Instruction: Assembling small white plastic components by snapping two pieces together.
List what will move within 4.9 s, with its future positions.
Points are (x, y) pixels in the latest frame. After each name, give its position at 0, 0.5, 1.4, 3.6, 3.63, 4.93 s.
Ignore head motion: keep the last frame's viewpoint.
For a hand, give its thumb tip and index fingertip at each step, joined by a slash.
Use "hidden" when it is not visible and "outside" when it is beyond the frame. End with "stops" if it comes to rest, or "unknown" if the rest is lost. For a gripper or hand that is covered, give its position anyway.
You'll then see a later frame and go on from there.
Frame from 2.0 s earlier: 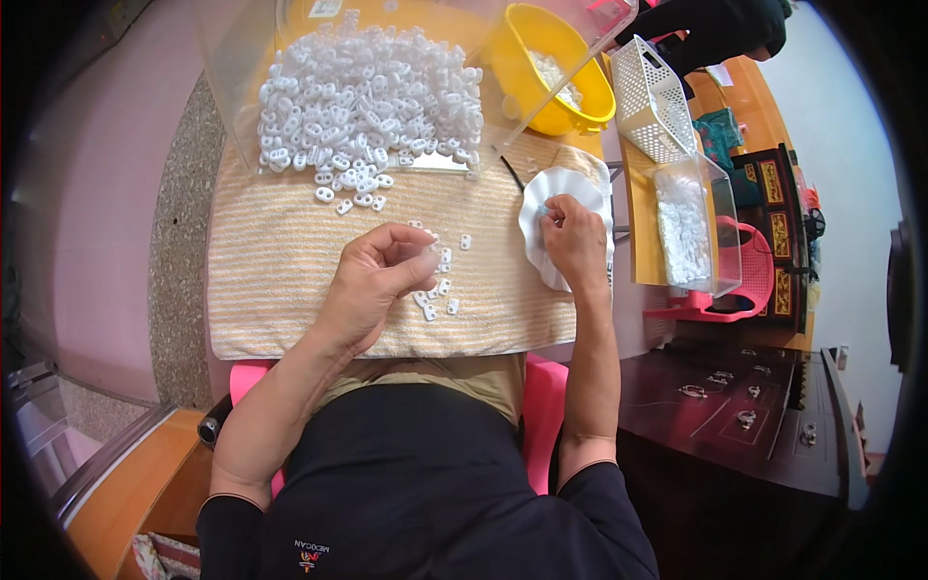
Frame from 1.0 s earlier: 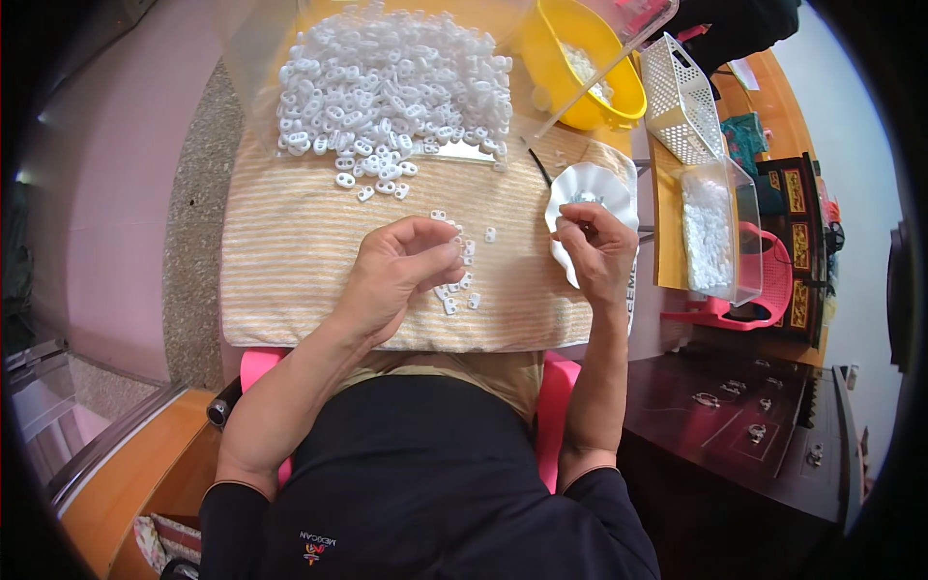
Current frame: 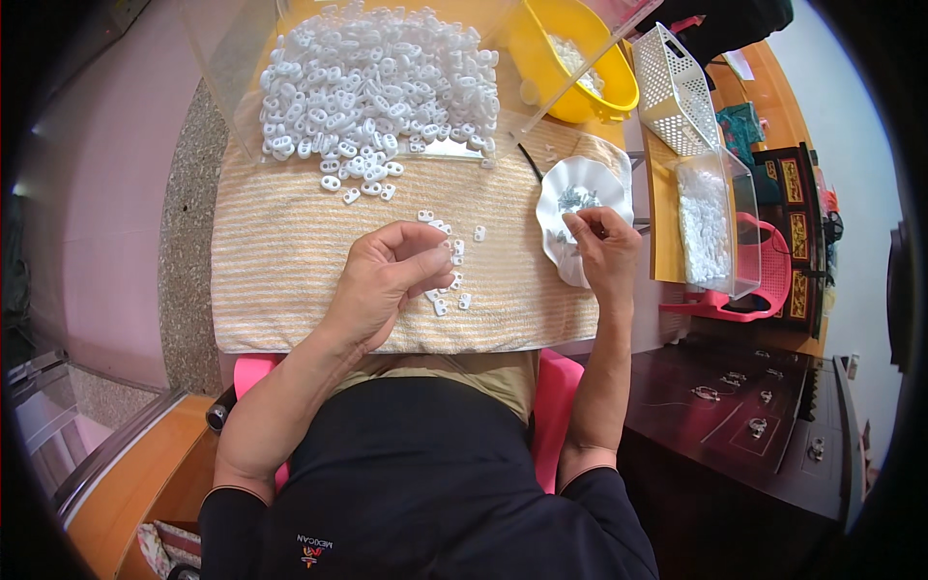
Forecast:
small white plastic insert: hidden hidden hidden (450, 251) (450, 250) (427, 228)
right hand: (570, 217)/(575, 217) (468, 266)/(467, 259) (463, 267)/(458, 262) (462, 255)/(460, 259) (462, 255)/(460, 259) (454, 171)/(460, 150)

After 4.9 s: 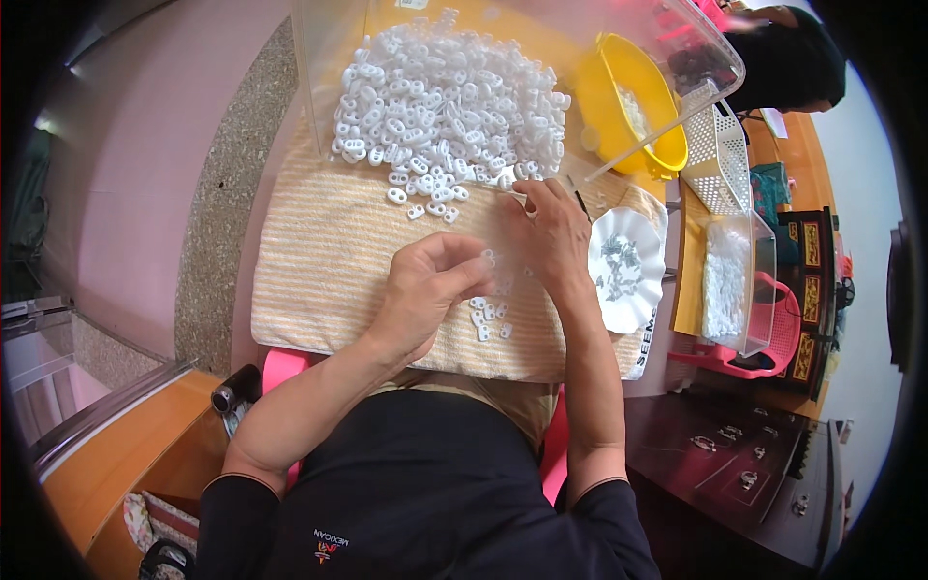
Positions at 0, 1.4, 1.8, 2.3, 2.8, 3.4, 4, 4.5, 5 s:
white two-hole plastic shell: hidden (518, 220) (517, 231) (517, 247) (510, 258) stops
right hand: (513, 204)/(521, 184) (524, 226)/(523, 217) (516, 224)/(514, 208) (516, 260)/(513, 237) (511, 272)/(508, 247) (509, 276)/(506, 250) (514, 276)/(508, 248) stops

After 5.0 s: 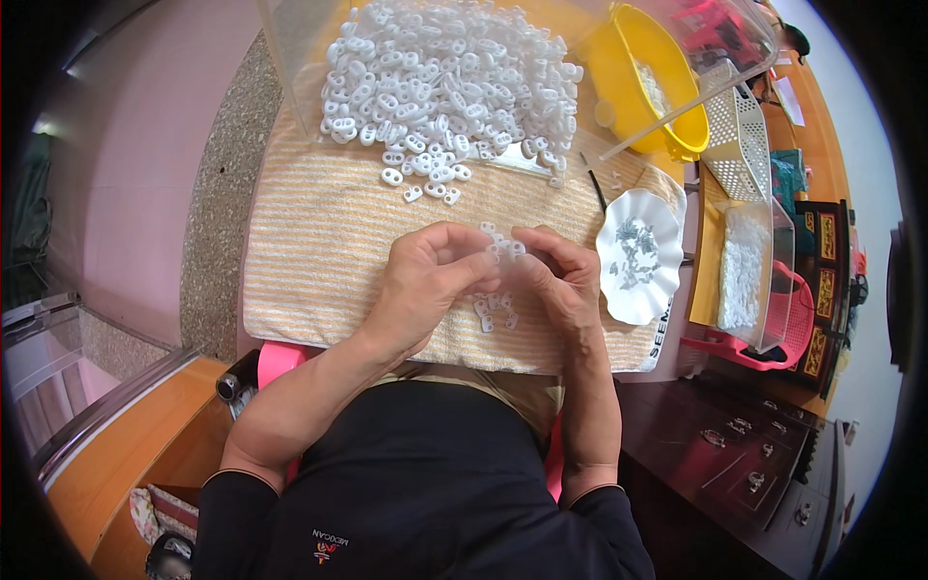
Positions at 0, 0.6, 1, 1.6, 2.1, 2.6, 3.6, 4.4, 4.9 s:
white two-hole plastic shell: (516, 249) (510, 253) (508, 256) (508, 259) (514, 260) (520, 272) (529, 280) hidden hidden
right hand: (523, 262)/(514, 235) (514, 268)/(507, 238) (512, 271)/(506, 241) (507, 275)/(504, 244) (511, 276)/(508, 247) (521, 289)/(512, 257) (539, 278)/(541, 263) (562, 186)/(565, 179) (555, 194)/(561, 199)

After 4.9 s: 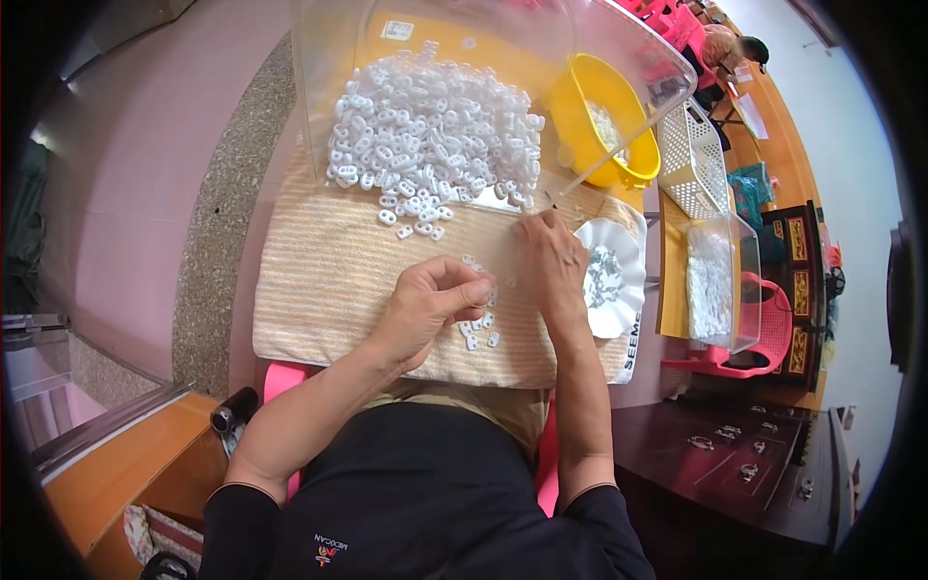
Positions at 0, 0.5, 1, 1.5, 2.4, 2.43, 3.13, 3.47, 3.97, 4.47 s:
tiny metal spring: hidden hidden hidden hidden hidden hidden (597, 270) (576, 269) (513, 275) (492, 279)
right hand: (525, 228)/(530, 233) (527, 220)/(538, 226) (509, 253)/(514, 249) (491, 273)/(492, 272) (597, 287)/(600, 275) (596, 286)/(599, 274) (601, 279)/(600, 272) (576, 274)/(579, 272) (518, 276)/(520, 277) (497, 288)/(496, 288)

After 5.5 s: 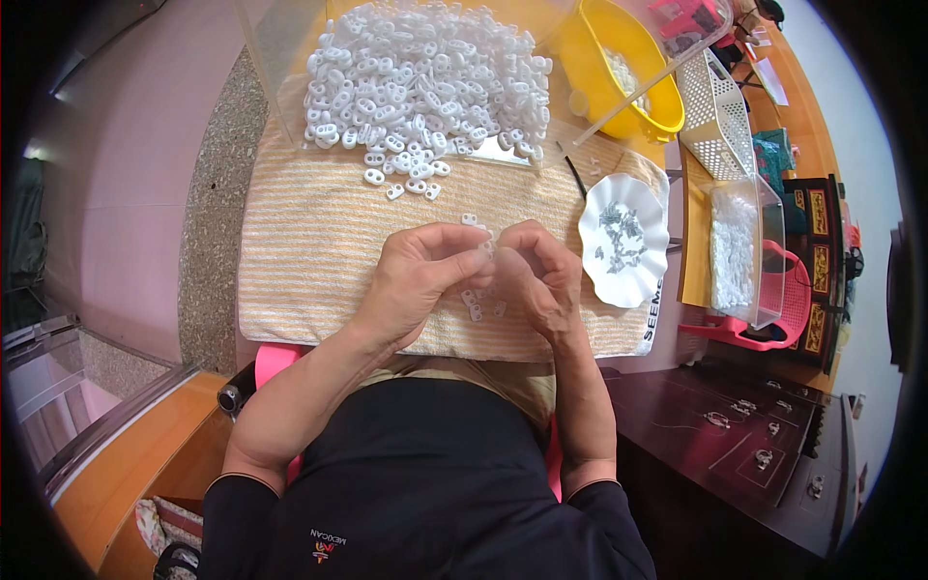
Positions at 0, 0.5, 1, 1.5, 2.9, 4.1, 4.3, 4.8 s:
small white plastic insert: (487, 247) (487, 249) (486, 248) (484, 251) hidden (470, 230) stops
right hand: (504, 252)/(503, 258) (504, 253)/(500, 256) (499, 249)/(494, 258) (497, 249)/(491, 259) (496, 147)/(498, 140) (513, 208)/(512, 189) (513, 225)/(506, 205) (500, 211)/(496, 199)

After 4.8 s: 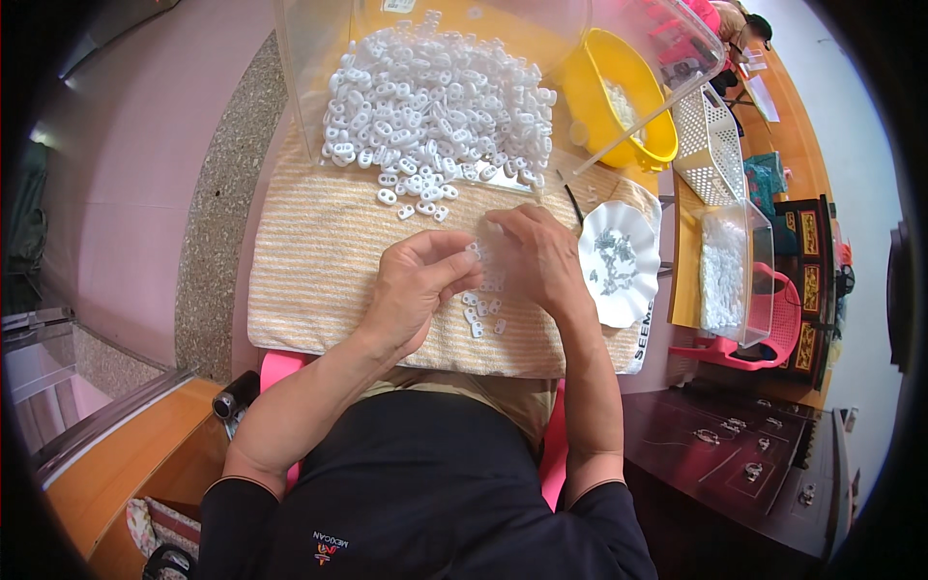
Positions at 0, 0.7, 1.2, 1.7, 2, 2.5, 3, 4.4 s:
white two-hole plastic shell: hidden (502, 245) (500, 251) (499, 255) (495, 258) (491, 263) (497, 265) (498, 282)
left hand: (469, 256)/(472, 244) (470, 256)/(473, 246) (476, 261)/(479, 250) (478, 263)/(481, 252) (478, 266)/(481, 255) (480, 269)/(484, 259) (482, 265)/(485, 263) (490, 282)/(483, 287)
right hand: (503, 234)/(499, 223) (501, 258)/(497, 235) (502, 265)/(497, 238) (503, 268)/(496, 241) (502, 270)/(494, 244) (499, 276)/(489, 253) (500, 278)/(494, 252) (497, 296)/(493, 271)

